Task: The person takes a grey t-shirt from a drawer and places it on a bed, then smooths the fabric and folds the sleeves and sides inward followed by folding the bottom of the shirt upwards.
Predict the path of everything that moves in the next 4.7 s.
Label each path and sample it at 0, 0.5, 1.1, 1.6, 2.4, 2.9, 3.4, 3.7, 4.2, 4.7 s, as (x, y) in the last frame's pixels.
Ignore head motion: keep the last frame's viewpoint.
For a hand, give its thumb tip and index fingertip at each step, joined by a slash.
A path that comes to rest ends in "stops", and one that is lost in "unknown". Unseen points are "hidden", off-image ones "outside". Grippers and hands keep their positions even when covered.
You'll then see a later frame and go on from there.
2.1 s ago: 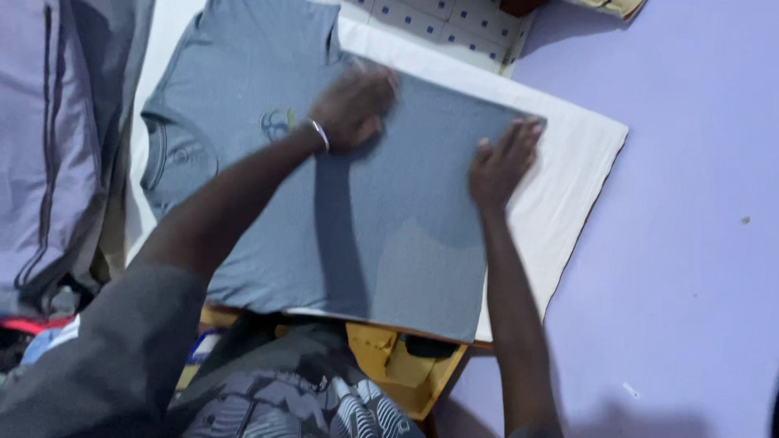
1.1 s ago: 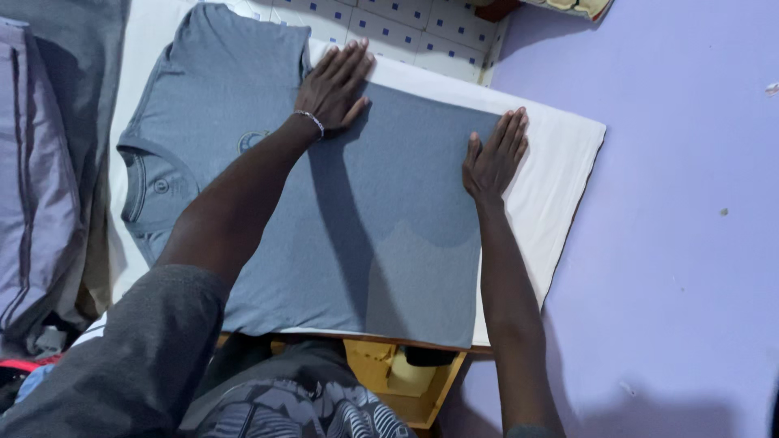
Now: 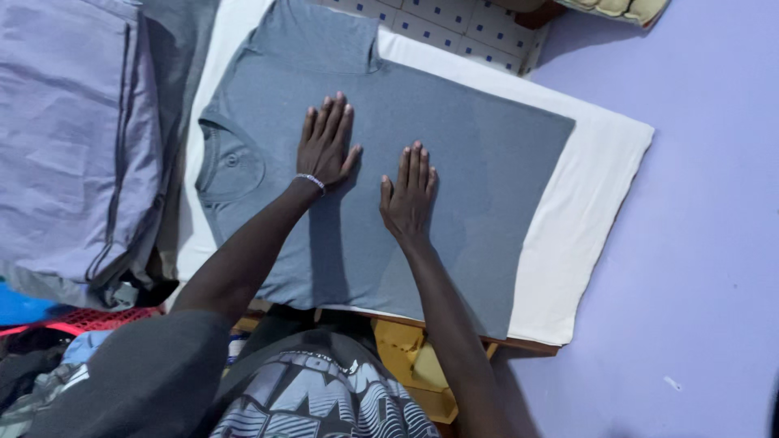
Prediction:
left hand: (351, 144)/(336, 102) (242, 105)/(204, 69) (321, 211)/(303, 176) (272, 218)/(240, 189) (359, 258)/(368, 225) (355, 259)/(365, 226) (354, 260)/(365, 226) (348, 225)/(353, 189) (324, 169)/(319, 131) (323, 174)/(320, 136)
right hand: (391, 178)/(416, 151) (470, 210)/(502, 195) (368, 200)/(383, 173) (361, 211)/(377, 181) (375, 250)/(390, 229) (454, 256)/(479, 249) (450, 222)/(481, 214) (420, 202)/(448, 183) (440, 173)/(468, 157) (473, 138)/(501, 119)

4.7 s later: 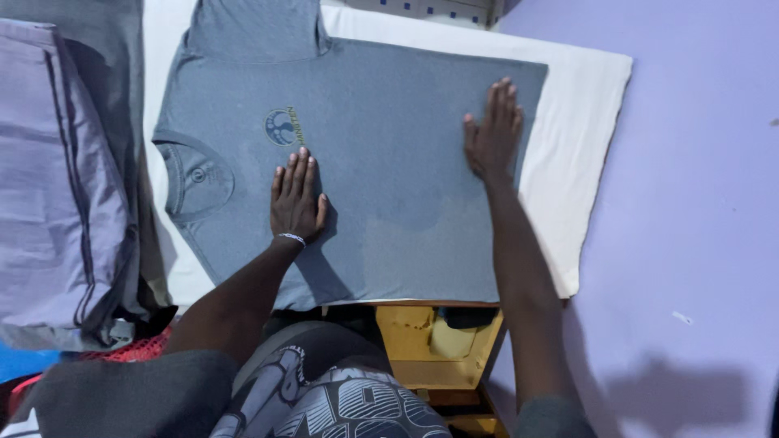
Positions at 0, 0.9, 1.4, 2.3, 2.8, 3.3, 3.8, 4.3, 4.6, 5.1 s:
grey t-shirt with chest logo: (344, 170) (344, 170) (327, 184) (289, 195) (293, 203) (289, 216) (276, 215) (268, 208) (271, 215) (260, 232)
left hand: (322, 196)/(308, 158) (331, 202)/(315, 166) (338, 252)/(340, 216) (367, 325)/(382, 293) (368, 328)/(386, 300) (366, 337)/(387, 311) (373, 309)/(390, 282) (380, 304)/(393, 270) (379, 306)/(392, 271) (378, 319)/(396, 290)
right hand: (475, 117)/(504, 88) (366, 245)/(375, 211) (496, 295)/(503, 295) (487, 272)/(493, 278) (507, 266)/(506, 277) (510, 264)/(517, 272) (454, 263)/(472, 252) (470, 290)/(476, 286) (476, 293)/(478, 291) (437, 274)/(449, 263)

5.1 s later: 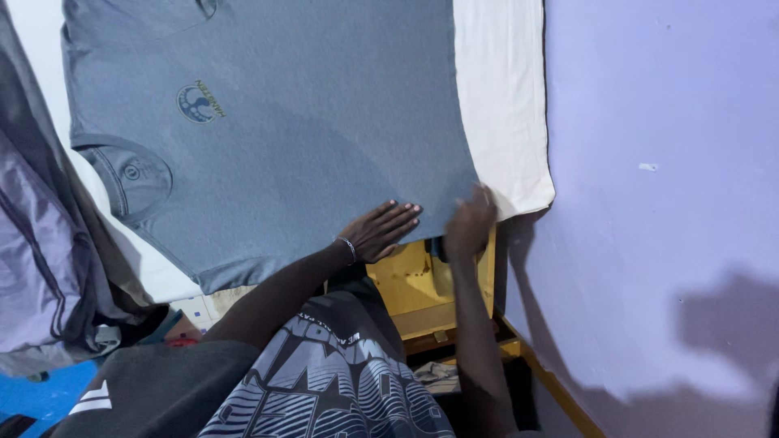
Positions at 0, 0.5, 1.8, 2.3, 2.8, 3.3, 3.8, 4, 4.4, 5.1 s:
grey t-shirt with chest logo: (274, 124) (274, 124) (274, 124) (274, 124) (283, 158) (284, 169) (274, 170) (270, 172) (266, 173) (248, 185)
left hand: (399, 249)/(417, 219) (400, 247)/(423, 231) (198, 207)/(158, 186) (222, 234)/(204, 233) (244, 236)/(249, 236) (274, 249)/(266, 243) (257, 243)/(262, 245) (253, 250)/(257, 246) (247, 251)/(240, 233) (245, 248)/(243, 238)
right hand: (460, 202)/(473, 190) (441, 196)/(459, 169) (460, 197)/(480, 169) (382, 222)/(383, 220) (307, 236)/(314, 226) (298, 234)/(300, 230) (309, 222)/(305, 230) (305, 226)/(305, 233) (312, 233)/(317, 226) (316, 249)/(321, 247)

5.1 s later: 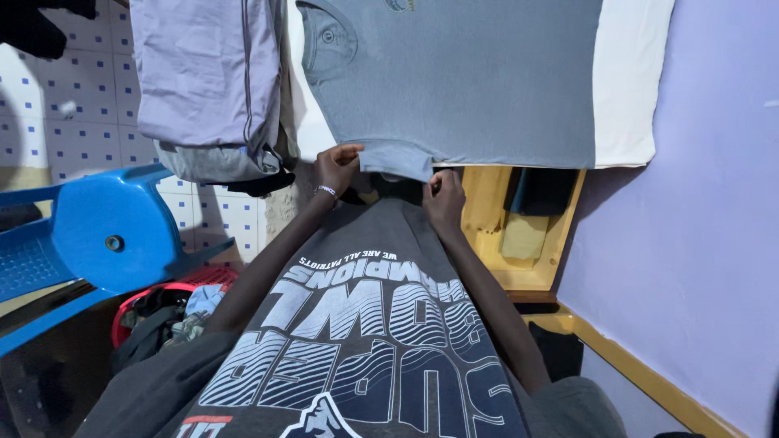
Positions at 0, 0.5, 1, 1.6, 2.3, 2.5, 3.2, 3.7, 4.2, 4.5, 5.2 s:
grey t-shirt with chest logo: (453, 67) (484, 62) (486, 56) (494, 55) (500, 53) (500, 49) (495, 51) (494, 51) (501, 38) (505, 40) (503, 44)
left hand: (358, 158)/(359, 147) (373, 160)/(376, 153) (388, 109)/(389, 107) (368, 148)/(363, 142) (362, 147)/(356, 140) (358, 146)/(353, 137) (352, 146)/(350, 142) (356, 136)/(349, 134) (410, 81)/(410, 75) (407, 77)/(405, 75) (405, 83)/(400, 79)
right hand: (428, 181)/(434, 181) (445, 186)/(447, 178) (463, 130)/(464, 131) (459, 168)/(465, 168) (462, 125)/(472, 122) (463, 117)/(472, 113) (399, 86)/(411, 83) (446, 109)/(449, 103) (464, 114)/(470, 104) (472, 120)/(472, 109) (468, 119)/(474, 114)

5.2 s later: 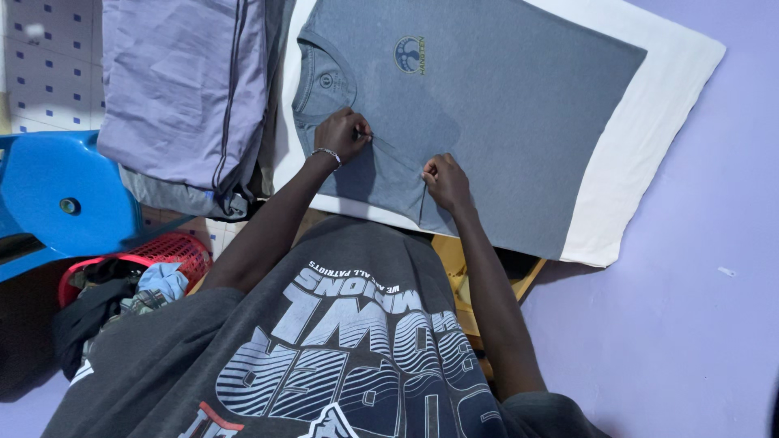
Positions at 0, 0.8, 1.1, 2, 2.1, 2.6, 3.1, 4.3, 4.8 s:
grey t-shirt with chest logo: (458, 118) (455, 113) (460, 114) (469, 120) (465, 121) (448, 123) (464, 142) stops
left hand: (368, 138)/(364, 134) (361, 140)/(352, 139) (345, 170)/(332, 165) (322, 183)/(316, 182) (331, 180)/(327, 173) (377, 188)/(389, 157) (384, 199)/(395, 167) (377, 197)/(377, 160) (394, 200)/(402, 166)
right hand: (423, 176)/(428, 173) (418, 170)/(429, 167) (403, 159)/(412, 149) (376, 128)/(385, 121) (382, 142)/(390, 134) (408, 170)/(418, 167) (403, 180)/(414, 164) (421, 201)/(445, 181) (405, 200)/(419, 172)

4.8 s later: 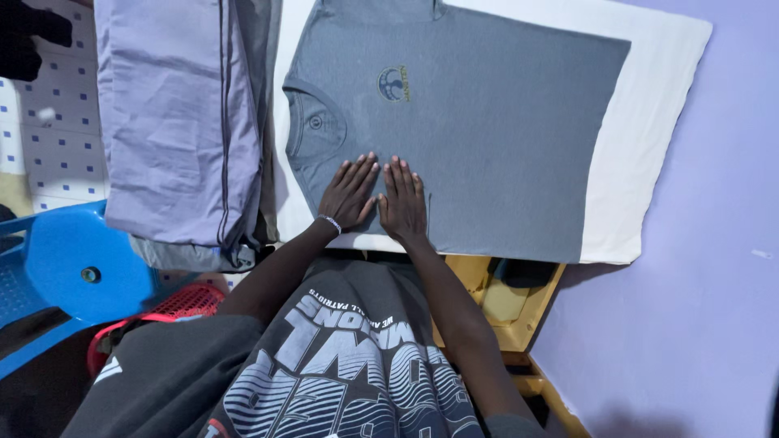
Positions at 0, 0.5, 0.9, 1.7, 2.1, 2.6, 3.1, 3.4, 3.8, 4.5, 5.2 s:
grey t-shirt with chest logo: (448, 134) (448, 134) (448, 134) (448, 134) (465, 110) (461, 112) (468, 133) stops
left hand: (373, 197)/(373, 162) (350, 187)/(349, 154) (345, 179)/(337, 146) outside outside (313, 10)/outside (322, 8)/(336, 12) outside/(338, 14) (334, 4)/(341, 18) (334, 11)/(337, 17) (326, 18)/(325, 20)
right hand: (382, 195)/(390, 165) (383, 192)/(393, 161) (387, 187)/(401, 160) outside outside outside (374, 71)/(380, 66) (373, 71)/(388, 72) (381, 81)/(385, 82) (439, 12)/(441, 17) outside/(442, 14)

